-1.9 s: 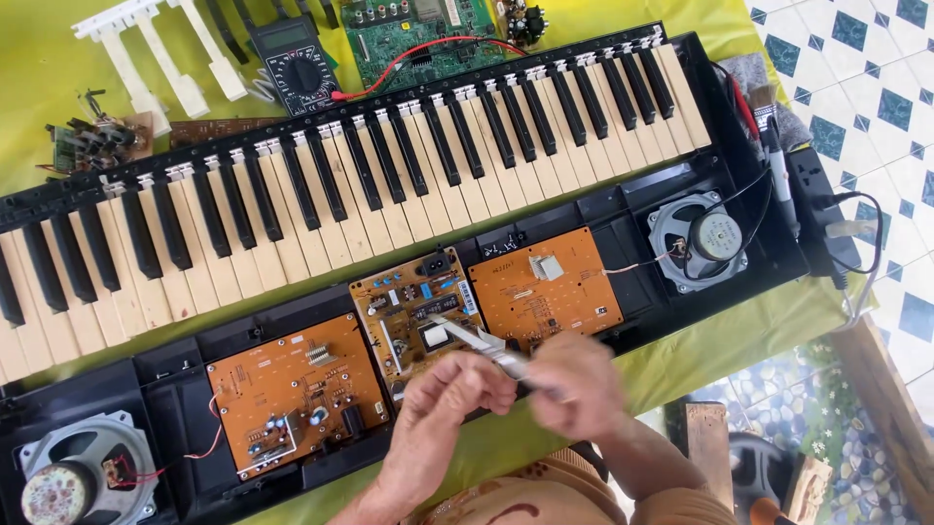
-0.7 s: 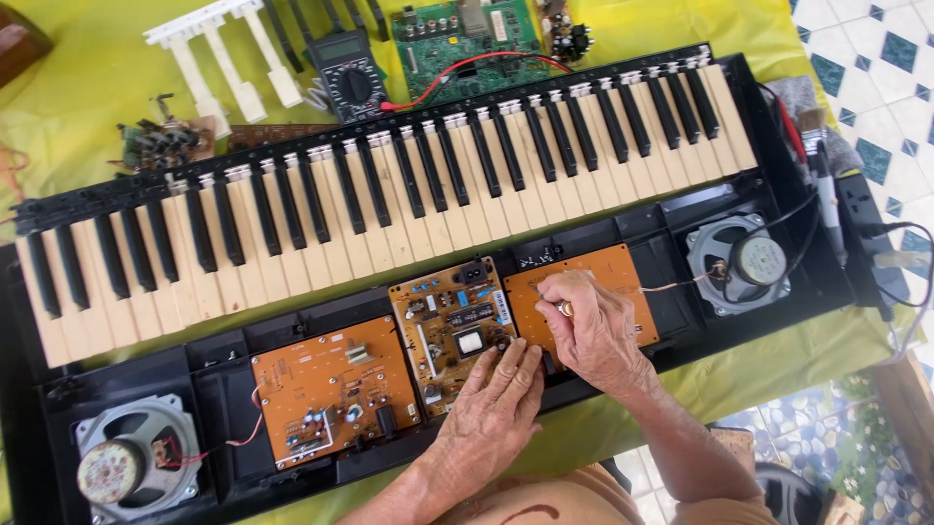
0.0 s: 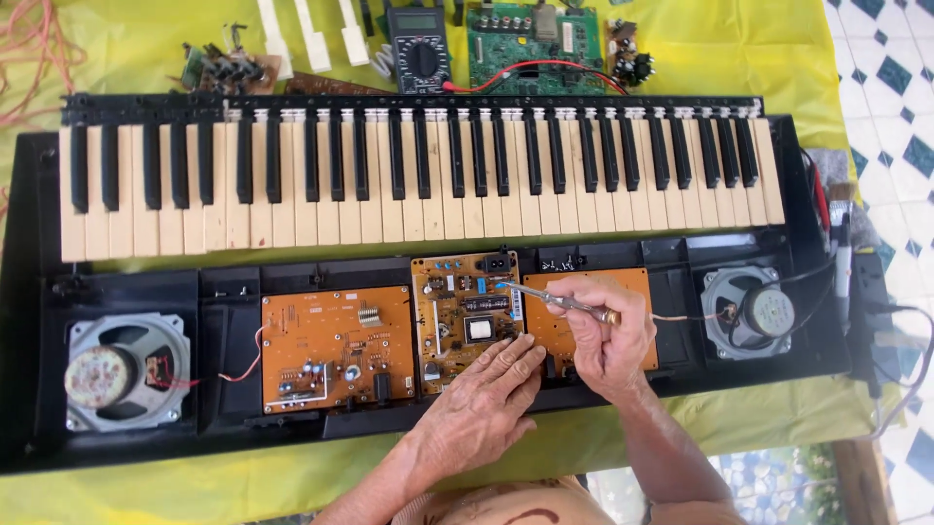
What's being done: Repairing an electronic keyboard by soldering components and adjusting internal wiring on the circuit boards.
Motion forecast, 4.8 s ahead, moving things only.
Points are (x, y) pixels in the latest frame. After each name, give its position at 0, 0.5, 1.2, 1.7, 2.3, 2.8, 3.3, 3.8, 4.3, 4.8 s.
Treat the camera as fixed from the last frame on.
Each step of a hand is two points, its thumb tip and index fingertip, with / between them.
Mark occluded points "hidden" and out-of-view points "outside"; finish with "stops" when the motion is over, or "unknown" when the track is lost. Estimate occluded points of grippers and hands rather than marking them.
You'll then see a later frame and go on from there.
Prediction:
clear-handled tester screwdriver: (563, 302) (513, 318) (553, 308) (595, 273) (558, 262) (581, 284) (571, 277) (581, 275) (662, 283) (758, 291)
left hand: (532, 421)/(541, 374) outside/(419, 491) (454, 359)/(462, 275) (446, 322)/(450, 275) (451, 307)/(460, 282) (454, 292)/(453, 271) (448, 292)/(451, 273) (449, 287)/(454, 268) (454, 290)/(455, 269) (457, 288)/(458, 265)
right hand: (579, 310)/(585, 300) (542, 311)/(553, 303) (565, 314)/(576, 305) (640, 279)/(642, 268) (535, 271)/(537, 236) (496, 276)/(498, 256) (494, 268)/(501, 249) (485, 267)/(491, 247) (548, 260)/(531, 235) (724, 301)/(739, 293)

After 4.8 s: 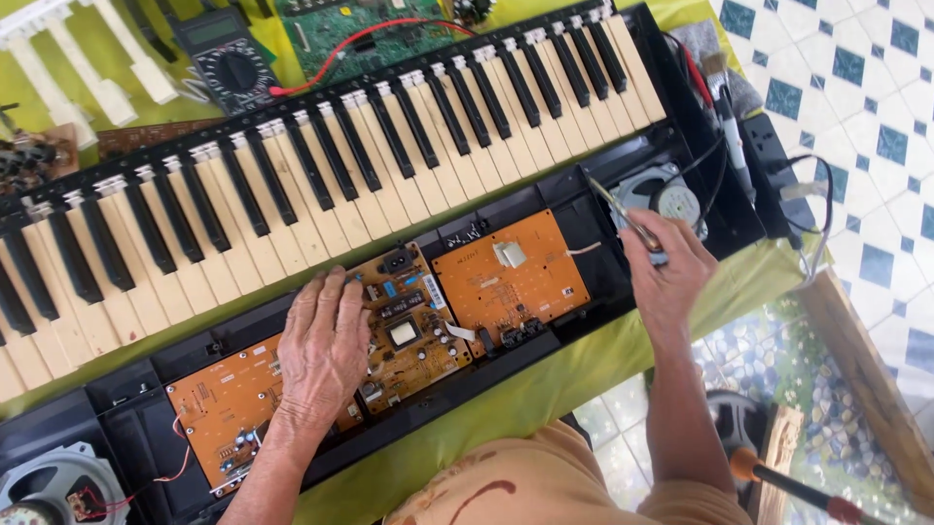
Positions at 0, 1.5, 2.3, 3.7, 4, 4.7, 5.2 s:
clear-handled tester screwdriver: (628, 220) (557, 210) stops
white and grey soldering iron: (734, 150) (796, 89) (441, 285) (454, 259) (453, 267) (391, 274) (430, 246)
left hand: (363, 307)/(355, 284) (358, 310)/(347, 281) (474, 317)/(483, 308) unknown
right hand: (624, 223)/(635, 210) (795, 126)/(800, 98) (520, 317)/(524, 327) (459, 261)/(456, 244) (454, 272)/(448, 254) (388, 280)/(377, 263) (413, 249)/(403, 253)

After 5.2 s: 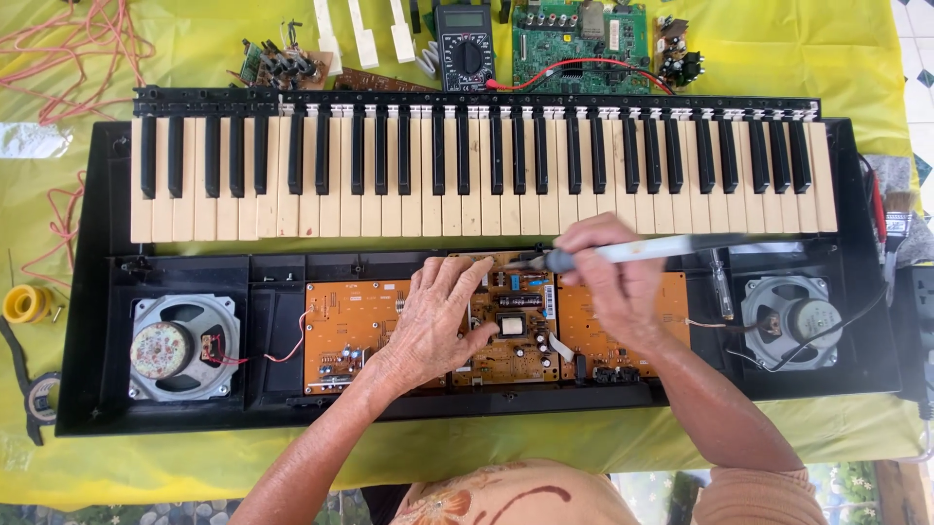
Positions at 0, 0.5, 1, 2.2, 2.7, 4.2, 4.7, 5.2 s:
white and grey soldering iron: (616, 254) (579, 289) (618, 285) (603, 260) (591, 271) (578, 319) (566, 292) (568, 297)
left hand: (489, 324)/(491, 264) (482, 255)/(489, 260) (480, 251)/(483, 255) (475, 276)/(491, 255) (474, 290)/(495, 257) (466, 269)/(488, 259) stops
right hand: (586, 252)/(570, 252) (531, 282)/(535, 270) (553, 273)/(559, 270) (554, 252)/(557, 259) (537, 266)/(539, 265) (519, 298)/(529, 304) (504, 284)/(517, 292) (503, 309)/(510, 292)

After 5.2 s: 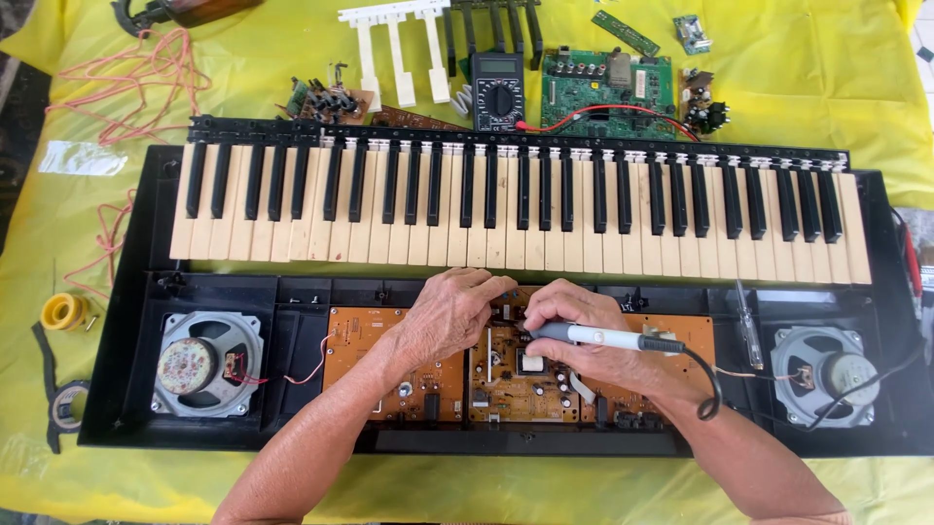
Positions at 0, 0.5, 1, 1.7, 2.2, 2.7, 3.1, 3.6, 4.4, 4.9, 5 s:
white and grey soldering iron: (590, 335) (588, 330) (588, 341) (584, 343) (600, 349) (597, 389) (606, 381) (609, 378) (604, 373) stops
left hand: (482, 298)/(508, 290) (484, 297)/(509, 289) (482, 296)/(510, 287) (492, 354)/(506, 294) (521, 413)/(495, 360) (523, 413)/(503, 370) (518, 412)/(502, 373) (516, 411)/(501, 374) (516, 411)/(506, 377) stops
right hand: (523, 345)/(531, 328) (520, 338)/(528, 326) (519, 342)/(527, 330) (517, 343)/(525, 330) (534, 343)/(545, 339) (526, 361)/(548, 363) (537, 349)/(558, 357) (537, 346)/(556, 354) (538, 346)/(560, 351) (534, 347)/(551, 353) (534, 347)/(552, 353)

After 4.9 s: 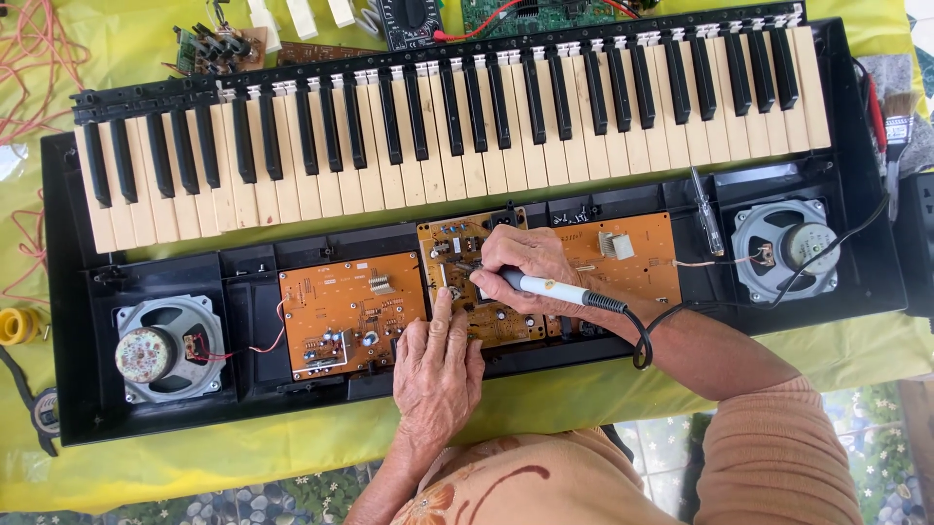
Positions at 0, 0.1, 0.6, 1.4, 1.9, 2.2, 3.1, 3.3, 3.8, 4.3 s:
white and grey soldering iron: (540, 286) (540, 286) (559, 283) (549, 286) (540, 296) (537, 297) (539, 298) (537, 300) (536, 303) (545, 292)
right hand: (471, 273)/(491, 275) (472, 273)/(492, 275) (489, 265)/(512, 272) (484, 272)/(503, 277) (474, 283)/(494, 285) (472, 284)/(492, 286) (475, 287)/(498, 291) (472, 290)/(496, 293) (474, 293)/(500, 296) (481, 284)/(508, 292)

